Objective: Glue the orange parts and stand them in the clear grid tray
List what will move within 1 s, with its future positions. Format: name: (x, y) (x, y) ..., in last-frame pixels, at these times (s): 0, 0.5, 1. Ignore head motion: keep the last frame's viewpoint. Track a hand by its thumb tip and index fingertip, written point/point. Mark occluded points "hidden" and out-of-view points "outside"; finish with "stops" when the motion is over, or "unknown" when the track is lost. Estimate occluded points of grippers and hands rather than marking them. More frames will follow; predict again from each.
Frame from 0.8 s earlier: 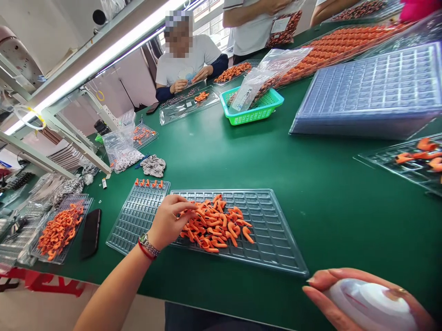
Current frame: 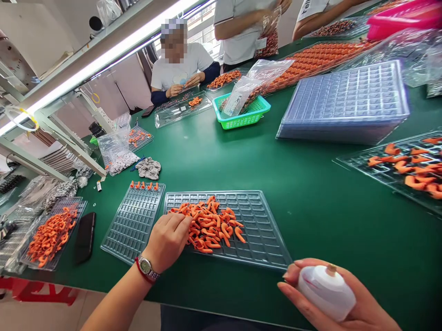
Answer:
left hand: (188, 226)/(193, 222) (191, 244)/(198, 242) (221, 266)/(228, 275)

